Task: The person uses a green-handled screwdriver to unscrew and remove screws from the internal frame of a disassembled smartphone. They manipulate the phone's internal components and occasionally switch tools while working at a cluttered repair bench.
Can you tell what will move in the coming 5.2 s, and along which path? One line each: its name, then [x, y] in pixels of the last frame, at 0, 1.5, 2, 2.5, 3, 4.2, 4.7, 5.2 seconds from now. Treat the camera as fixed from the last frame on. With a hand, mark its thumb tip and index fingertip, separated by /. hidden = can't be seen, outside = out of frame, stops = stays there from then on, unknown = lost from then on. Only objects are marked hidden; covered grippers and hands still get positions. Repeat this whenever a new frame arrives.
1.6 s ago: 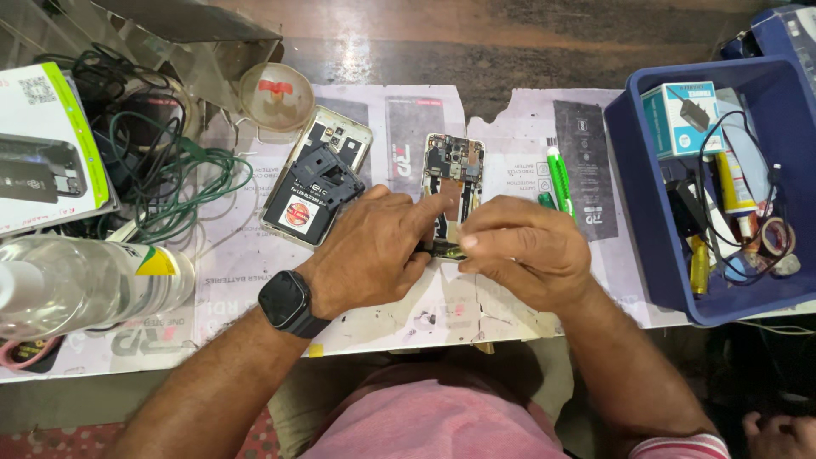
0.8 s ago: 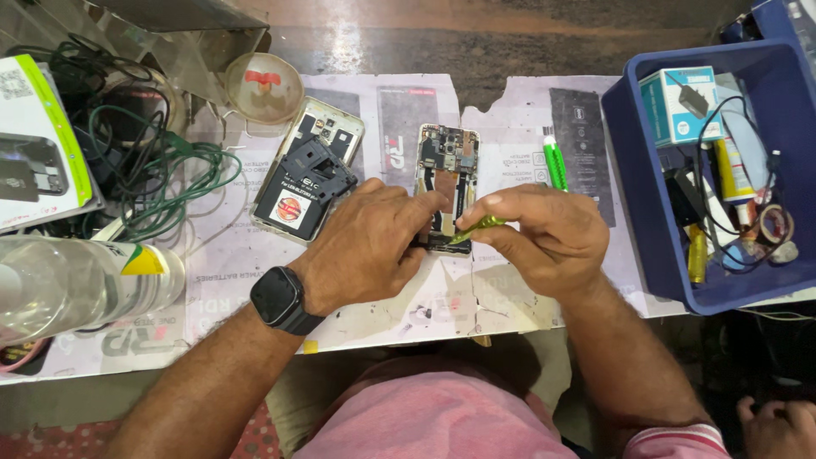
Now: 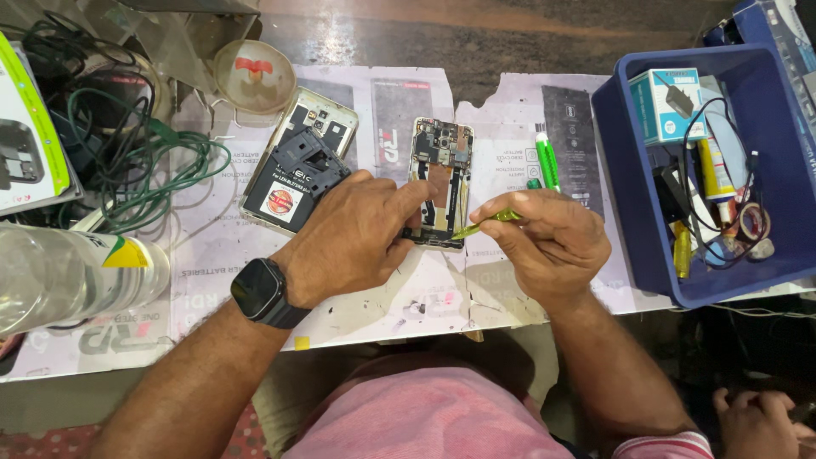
yellow-green screwdriver: [487, 222] [468, 239] [468, 238] [466, 240] [475, 237] [464, 243] [467, 236] [477, 229]
right hand: [487, 227]/[516, 196] [472, 249]/[479, 229] [476, 241]/[475, 224] [474, 243]/[474, 225] [480, 244]/[485, 218] [478, 246]/[481, 228] [477, 246]/[481, 226] [485, 234]/[493, 211]

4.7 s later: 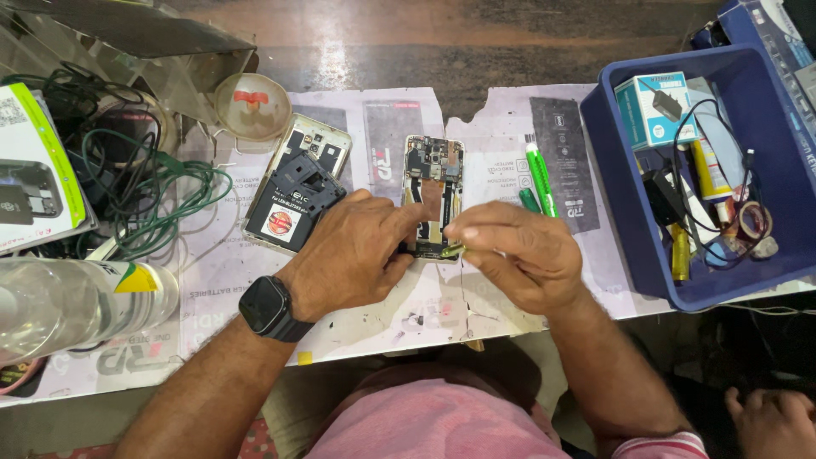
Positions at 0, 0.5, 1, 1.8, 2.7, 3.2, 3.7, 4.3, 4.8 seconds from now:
yellow-green screwdriver: [456, 246] [466, 239] [467, 222] [465, 269] [503, 220] [516, 214] [504, 222] [494, 238] [500, 230]
left hand: [405, 257]/[427, 216] [407, 259]/[428, 214] [408, 254]/[423, 216] [407, 254]/[416, 216] [407, 260]/[409, 228] [397, 255]/[415, 216] stops
right hand: [467, 255]/[467, 236] [475, 243]/[478, 220] [456, 234]/[449, 200] [439, 263]/[440, 213] [484, 235]/[477, 220] [511, 218]/[541, 181] [507, 224]/[543, 200] [483, 244]/[505, 212] [499, 236]/[539, 209]

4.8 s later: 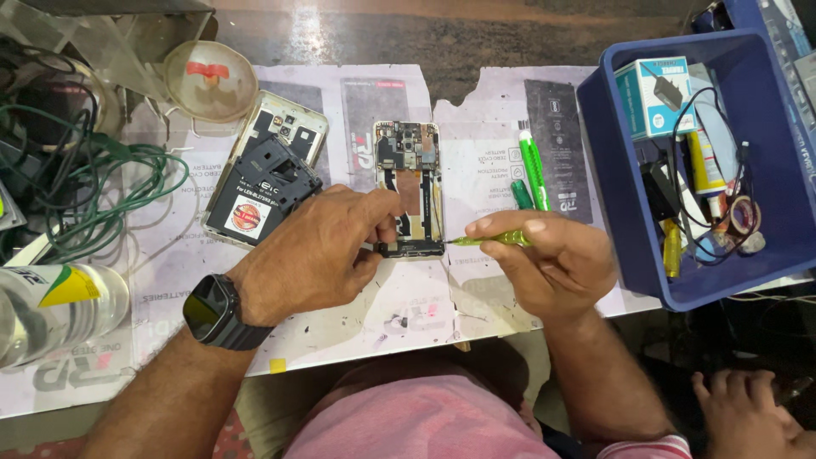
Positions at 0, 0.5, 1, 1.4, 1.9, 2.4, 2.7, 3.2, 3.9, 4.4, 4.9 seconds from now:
yellow-green screwdriver: [495, 237] [494, 230] [492, 231] [490, 230] [477, 243] [463, 250] stops
right hand: [493, 243]/[540, 218] [486, 239]/[528, 210] [486, 238]/[527, 212] [484, 239]/[527, 210] [474, 250]/[513, 225] [462, 268]/[482, 244] [462, 269]/[480, 249] [470, 262]/[484, 239] [461, 264]/[477, 238] [469, 255]/[481, 240] [468, 252]/[490, 236]

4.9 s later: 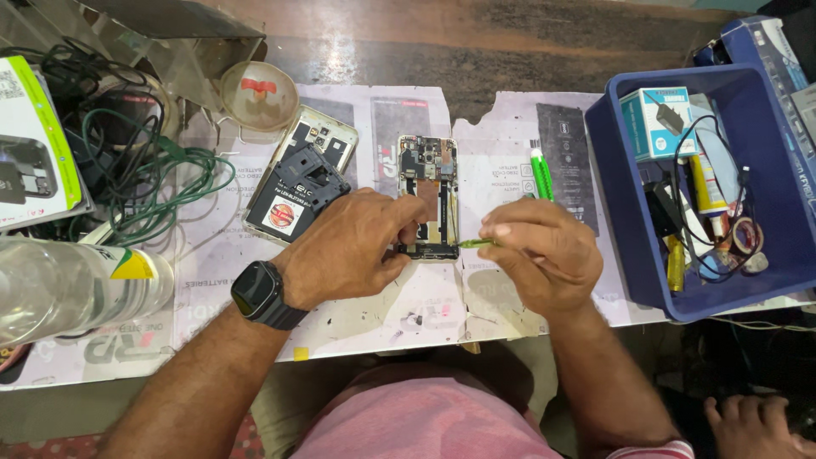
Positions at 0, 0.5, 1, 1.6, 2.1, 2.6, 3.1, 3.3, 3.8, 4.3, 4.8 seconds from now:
yellow-green screwdriver: [479, 242] [479, 243] [479, 245] [478, 246] [526, 214] [464, 244] [439, 251] [441, 250] [438, 256] [444, 250] [475, 227]
left hand: [401, 258]/[418, 218] [402, 259]/[419, 219] [402, 257]/[419, 217] [402, 258]/[416, 221] [401, 257]/[416, 222] [401, 257]/[423, 213] [402, 255]/[421, 208] [400, 253]/[421, 206] [403, 254]/[420, 198] [404, 251]/[422, 203] [404, 251]/[415, 207]
right hand: [482, 250]/[503, 232] [483, 252]/[499, 232] [477, 254]/[496, 234] [465, 257]/[483, 230] [508, 217]/[518, 184] [454, 246]/[442, 221] [456, 240]/[442, 217] [454, 251]/[443, 217] [450, 242]/[440, 226] [462, 245]/[448, 213] [460, 238]/[460, 208]

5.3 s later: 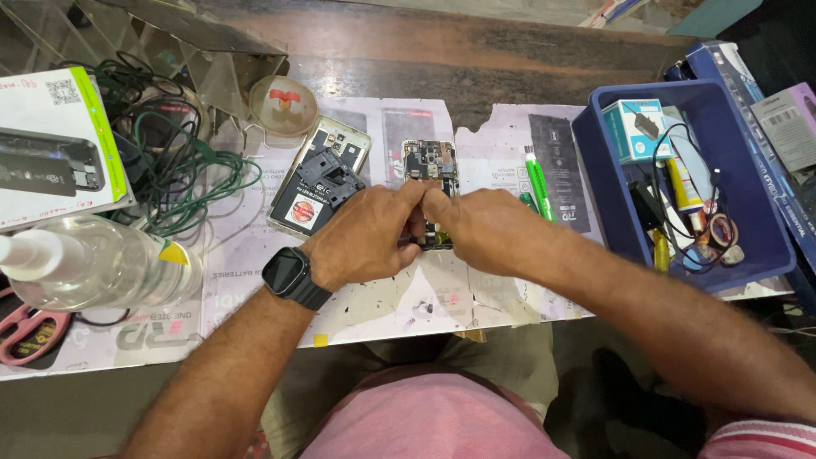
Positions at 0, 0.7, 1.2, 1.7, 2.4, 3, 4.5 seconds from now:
yellow-green screwdriver: [444, 237] [443, 245] [442, 250] [486, 211] [518, 207] stops
disassembled smartphone: [430, 194] [434, 195] [440, 197] [438, 196] [437, 196] [441, 195] [448, 191]
left hand: [413, 246]/[435, 184] [414, 247]/[434, 193] [416, 246]/[427, 202] [414, 245]/[425, 210] [411, 250]/[429, 209] [416, 251]/[428, 215] [420, 254]/[430, 229]
right hand: [460, 229]/[439, 206] [458, 247]/[452, 220] [457, 247]/[450, 224] [483, 220]/[492, 217] [448, 260]/[446, 241] [442, 264]/[445, 237] [564, 205]/[569, 183]

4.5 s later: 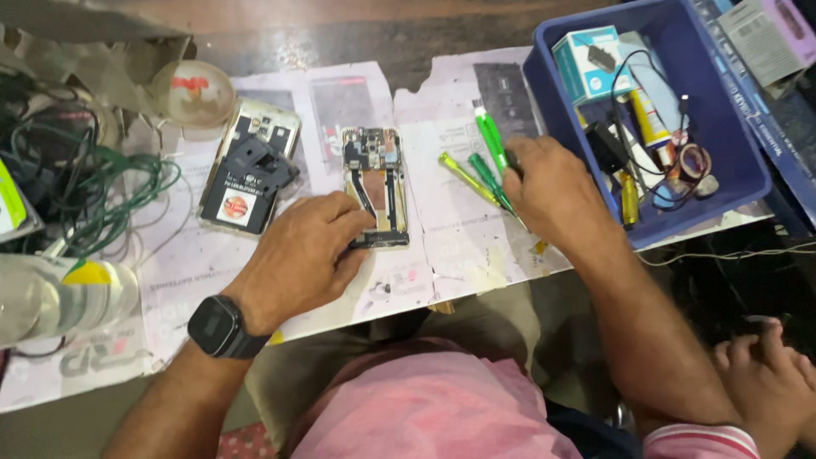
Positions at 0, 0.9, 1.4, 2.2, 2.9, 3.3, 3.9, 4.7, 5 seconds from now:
disassembled smartphone: [375, 186] [365, 203] [372, 201] [369, 201] [369, 205] [366, 207] [363, 204] [363, 189] [383, 171]
left hand: [358, 257]/[363, 231] [359, 272]/[347, 250] [351, 266]/[352, 235] [353, 269]/[356, 247] [340, 268]/[355, 250] [340, 262]/[348, 233] [353, 278]/[351, 253] [372, 271]/[366, 247] [342, 233]/[330, 236]
right hand: [508, 174]/[511, 149] [417, 225]/[411, 213] [409, 266]/[403, 234] [403, 258]/[396, 237] [409, 248]/[397, 232] [412, 248]/[402, 231] [437, 214]/[435, 196] [402, 211]/[417, 211] [418, 199]/[434, 194]

